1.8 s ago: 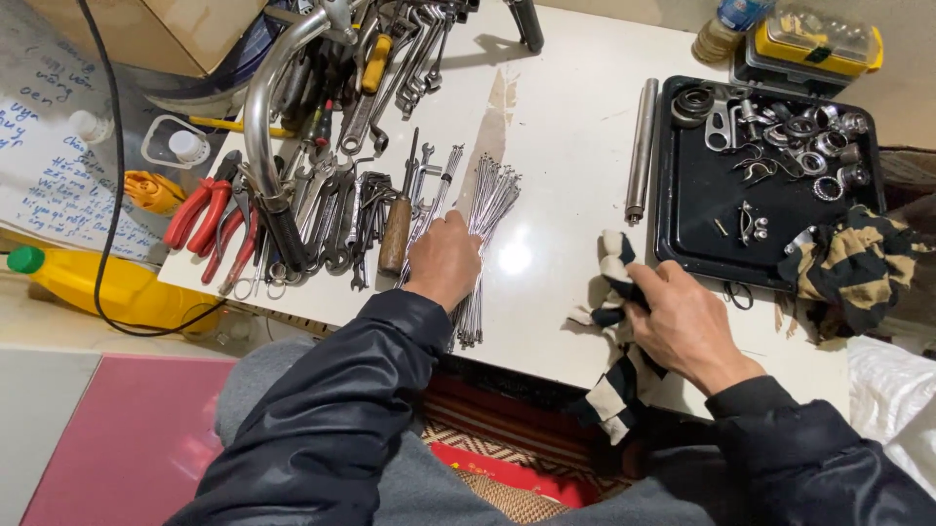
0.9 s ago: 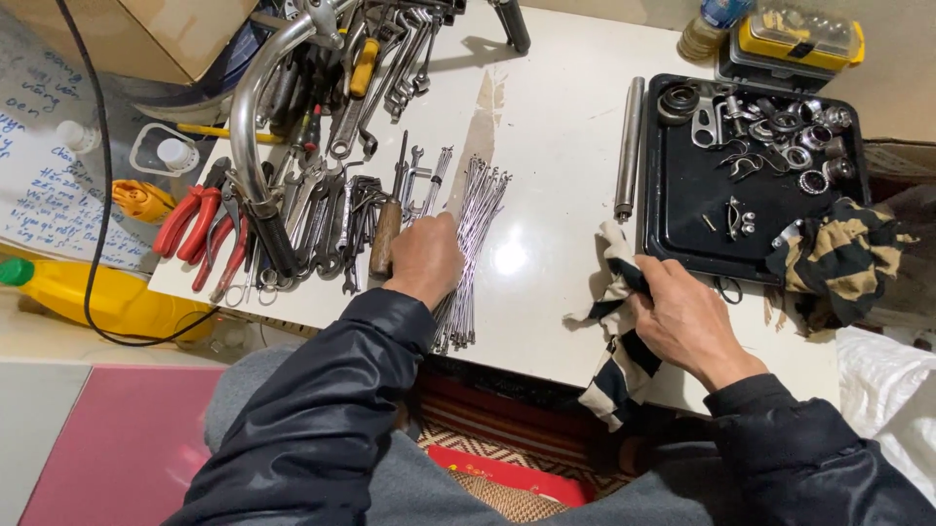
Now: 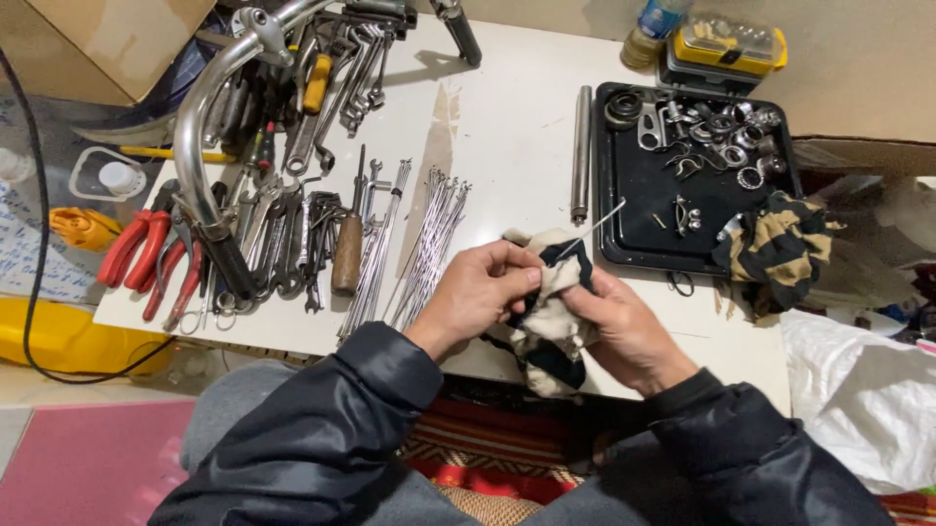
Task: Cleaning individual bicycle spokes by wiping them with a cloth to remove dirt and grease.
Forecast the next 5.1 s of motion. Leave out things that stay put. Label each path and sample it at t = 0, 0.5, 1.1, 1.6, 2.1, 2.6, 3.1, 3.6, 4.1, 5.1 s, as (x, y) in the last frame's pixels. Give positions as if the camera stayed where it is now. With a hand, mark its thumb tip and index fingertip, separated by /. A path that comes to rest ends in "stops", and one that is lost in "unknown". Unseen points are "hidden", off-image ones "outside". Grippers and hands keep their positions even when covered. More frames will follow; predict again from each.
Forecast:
black and cream striped cloth: (550, 310) (604, 292) (655, 268) (637, 272) (587, 278) (621, 266) (639, 244) (634, 243) (591, 270) (587, 250)
thin silver bicycle spoke: (582, 237) (638, 242) (641, 261) (623, 265) (637, 222) (641, 232) (631, 251) (629, 255) (622, 220) (622, 233)
left hand: (532, 275)/(535, 262) (553, 307)/(561, 304) (561, 318)/(573, 315) (551, 312)/(557, 304) (558, 304)/(576, 300) (565, 305)/(578, 303) (562, 309)/(578, 308) (562, 304)/(582, 313) (549, 295)/(565, 296) (543, 294)/(555, 307)
right hand: (567, 281)/(556, 270) (635, 243)/(638, 240) (694, 203)/(692, 195) (675, 224)/(672, 214) (597, 258)/(597, 247) (638, 219)/(636, 215) (672, 196)/(674, 186) (657, 198)/(662, 203) (594, 257)/(601, 239) (603, 245)/(588, 246)

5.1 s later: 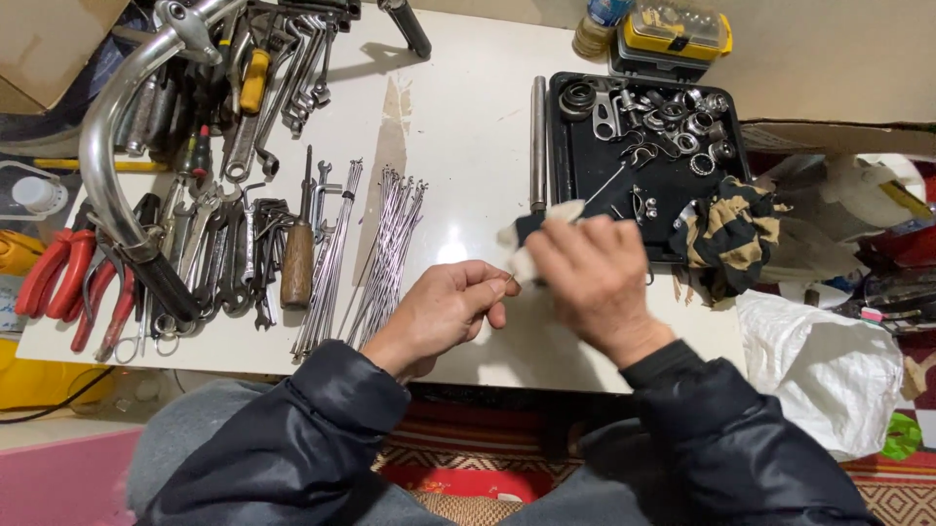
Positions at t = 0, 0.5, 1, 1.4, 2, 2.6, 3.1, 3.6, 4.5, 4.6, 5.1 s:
black and cream striped cloth: (535, 240) (532, 249) (572, 225) (594, 235) (580, 245) (541, 253) (540, 253) (526, 297) (545, 276) (532, 280) (525, 245)
thin silver bicycle spoke: (570, 221) (570, 237) (566, 241) (571, 242) (553, 246) (569, 228) (559, 195) (535, 181) (561, 192) (572, 199) (556, 227)
left hand: (495, 287)/(508, 300) (491, 292)/(505, 300) (486, 292)/(504, 300) (487, 292)/(506, 302) (493, 301)/(493, 297) (497, 295)/(500, 291) (509, 267)/(509, 264) (503, 274)/(498, 277) (522, 276)/(525, 262) (515, 284)/(526, 285) (500, 298)/(507, 296)
right hand: (551, 234)/(537, 236) (546, 256)/(526, 250) (598, 234)/(564, 222) (627, 234)/(594, 203) (603, 232)/(574, 212) (560, 248)/(525, 234) (512, 278)/(550, 236) (533, 332)/(533, 296) (573, 265)/(558, 239) (529, 291)/(527, 263) (523, 273)/(512, 273)

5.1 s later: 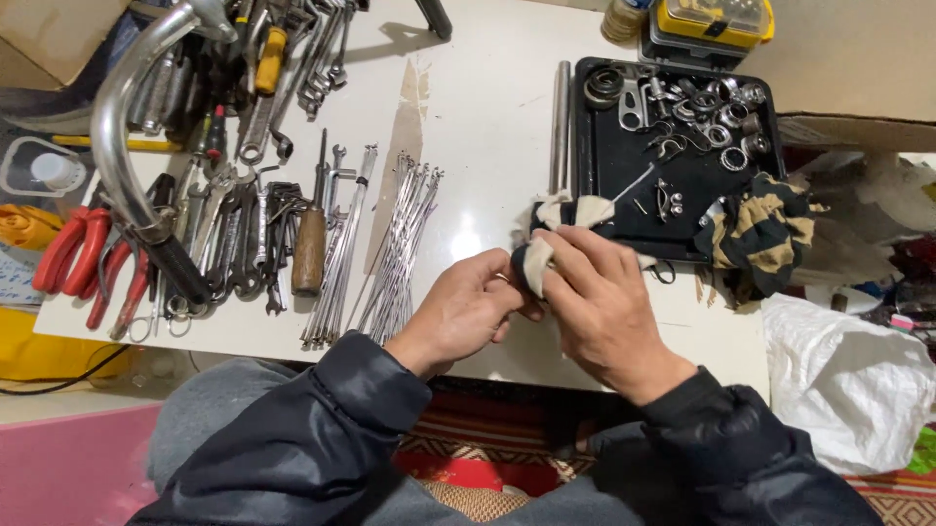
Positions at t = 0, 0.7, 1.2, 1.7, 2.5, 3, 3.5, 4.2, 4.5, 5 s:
black and cream striped cloth: (553, 237) (568, 240) (551, 251) (550, 248) (579, 257) (539, 251) (542, 248) (586, 245) (559, 241) (567, 236)
thin silver bicycle spoke: (585, 219) (587, 237) (580, 243) (580, 246) (574, 246) (582, 237) (581, 234) (574, 242) (594, 239) (579, 236)
left hand: (524, 290)/(530, 288) (516, 283)/(526, 294) (512, 290)/(522, 288) (502, 286)/(516, 293) (492, 285)/(512, 275) (501, 290)/(516, 301) (504, 286)/(517, 298) (508, 290)/(521, 285) (510, 287)/(525, 288) (501, 286)/(515, 296)
right hand: (550, 265)/(539, 264) (576, 236)/(569, 251) (550, 253)/(544, 266) (553, 249)/(545, 262) (591, 229)/(592, 243) (542, 263)/(542, 270) (534, 261)/(539, 269) (587, 226)/(589, 244) (550, 253)/(553, 262) (577, 236)/(568, 248)

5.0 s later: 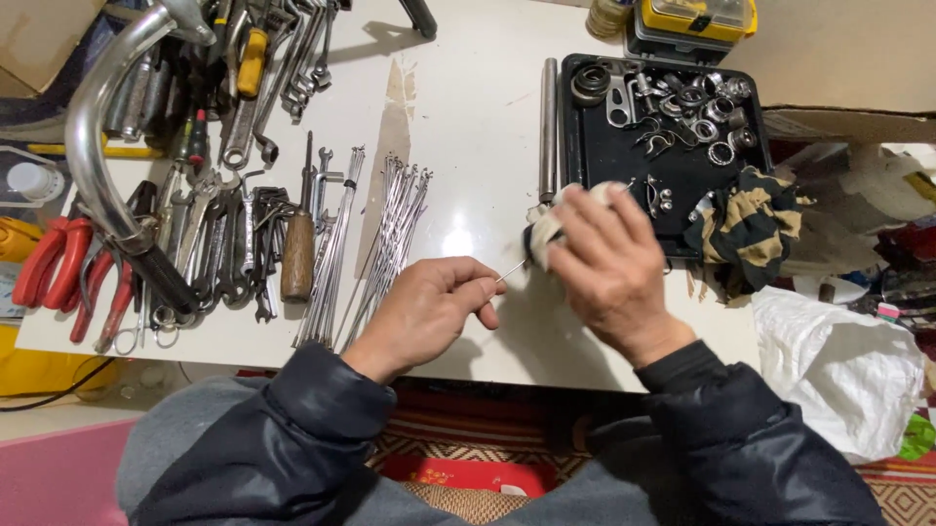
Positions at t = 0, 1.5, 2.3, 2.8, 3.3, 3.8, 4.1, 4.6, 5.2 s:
black and cream striped cloth: (553, 231) (632, 220) (589, 247) (636, 218) (623, 220) (576, 276) (627, 224) (636, 230) (637, 262)
thin silver bicycle spoke: (565, 231) (609, 229) (616, 203) (614, 222) (609, 215) (618, 193) (606, 220) (582, 222) (568, 231)
left hand: (488, 283)/(502, 293) (522, 291)/(539, 292) (522, 273)/(536, 281) (534, 282)/(542, 282) (525, 278)/(541, 282) (530, 279)/(542, 273) (532, 285)/(541, 279) (494, 272)/(505, 266) (472, 263)/(487, 261)
right hand: (563, 231)/(555, 243) (687, 162)/(668, 170) (616, 192)/(602, 202) (691, 167)/(676, 171) (666, 160)/(659, 182) (588, 204)/(589, 222) (668, 171)/(661, 191) (701, 173)/(681, 186) (680, 197)/(671, 200)

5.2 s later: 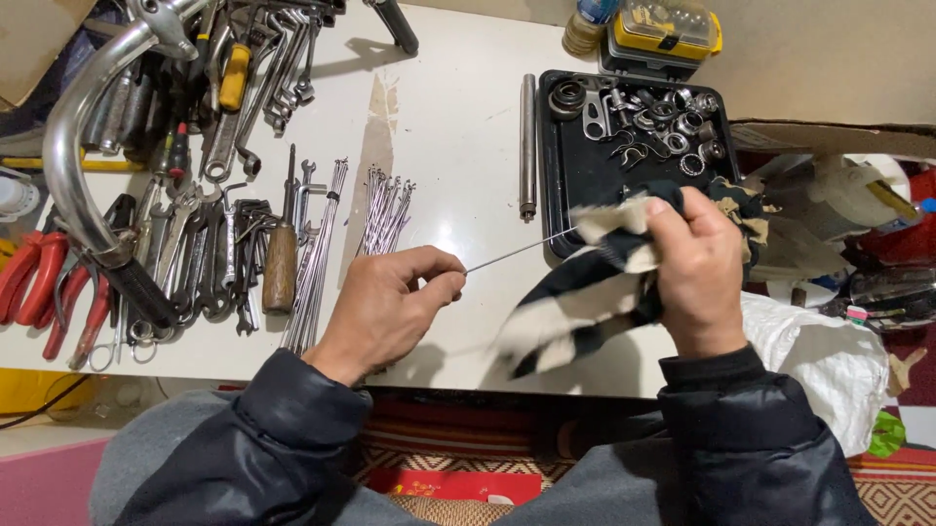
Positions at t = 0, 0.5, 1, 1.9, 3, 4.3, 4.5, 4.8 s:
black and cream striped cloth: (611, 270) (547, 287) (578, 262) (574, 270) (527, 304) (648, 228) (577, 260) (530, 293)
thin silver bicycle spoke: (544, 241) (591, 223) (585, 231) (604, 215) (583, 207) (482, 201) (519, 167) (574, 198)
left hand: (453, 273)/(466, 271) (490, 289)/(502, 284) (493, 294)/(505, 288) (503, 281)/(516, 287) (500, 281)/(503, 283) (397, 259)/(408, 262) (438, 266)/(459, 252) (487, 277)/(503, 275)
right hand: (650, 208)/(641, 211) (596, 221)/(577, 212) (632, 197)/(616, 220) (604, 201)/(603, 224) (530, 251)/(531, 288) (689, 181)/(687, 185) (622, 204)/(605, 215) (547, 241)/(536, 237)

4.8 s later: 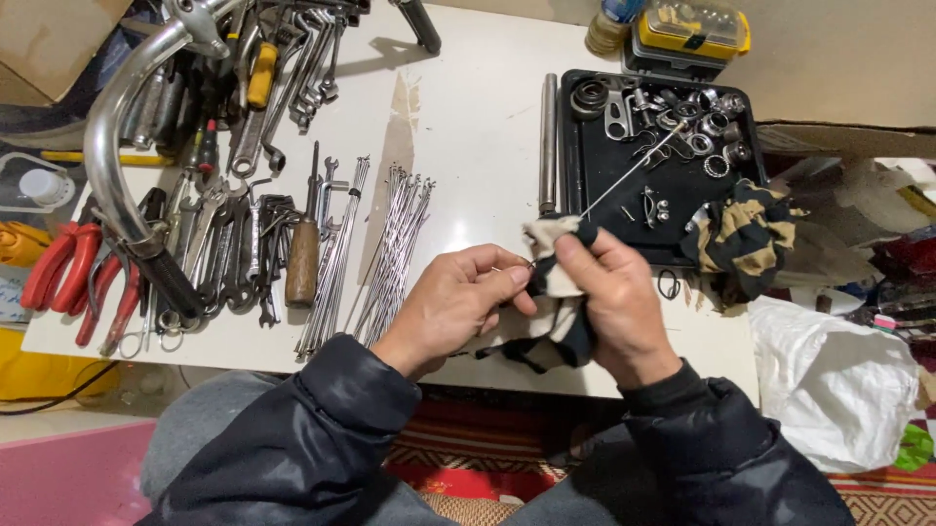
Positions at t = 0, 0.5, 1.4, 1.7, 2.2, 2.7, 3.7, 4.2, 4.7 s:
black and cream striped cloth: (556, 292) (564, 288) (642, 250) (556, 291) (568, 278) (615, 250) (590, 252) (577, 235) (587, 265)
thin silver bicycle spoke: (603, 197) (607, 211) (628, 244) (622, 203) (615, 203) (617, 220) (587, 195) (586, 227) (581, 240)
left hand: (513, 275)/(529, 274) (524, 290)/(527, 289) (544, 303)/(556, 312) (538, 283)/(544, 278) (527, 278)/(542, 281) (536, 294)/(553, 302) (513, 276)/(528, 275) (506, 295)/(519, 298) (507, 297)/(520, 303)
right hand: (574, 241)/(563, 236) (571, 237)/(572, 256) (681, 182)/(682, 213) (555, 238)/(566, 263) (577, 226)/(585, 248) (641, 199)/(639, 212) (579, 248)/(589, 223) (599, 214)/(591, 207) (623, 214)/(601, 203)

